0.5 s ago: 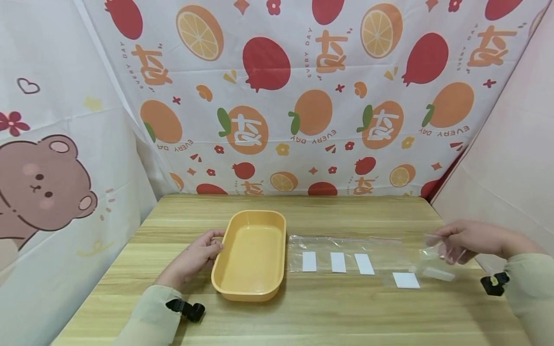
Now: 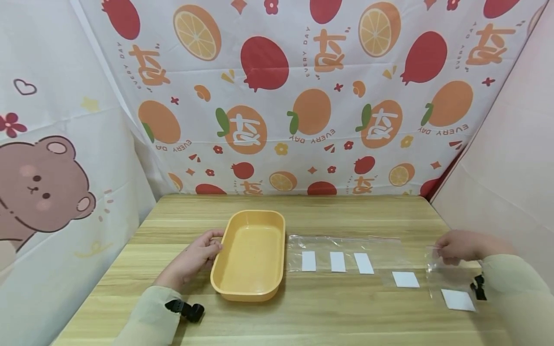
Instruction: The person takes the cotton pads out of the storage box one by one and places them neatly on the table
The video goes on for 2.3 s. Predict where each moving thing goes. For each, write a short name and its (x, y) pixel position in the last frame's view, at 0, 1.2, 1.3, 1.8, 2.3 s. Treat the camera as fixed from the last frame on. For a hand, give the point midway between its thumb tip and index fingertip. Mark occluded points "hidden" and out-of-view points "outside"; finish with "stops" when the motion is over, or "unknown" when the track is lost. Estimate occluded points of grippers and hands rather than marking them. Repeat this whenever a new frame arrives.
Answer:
white cotton pad in clear zip bag: (451, 284) (434, 270) stops
right hand: (428, 258) (400, 243) stops

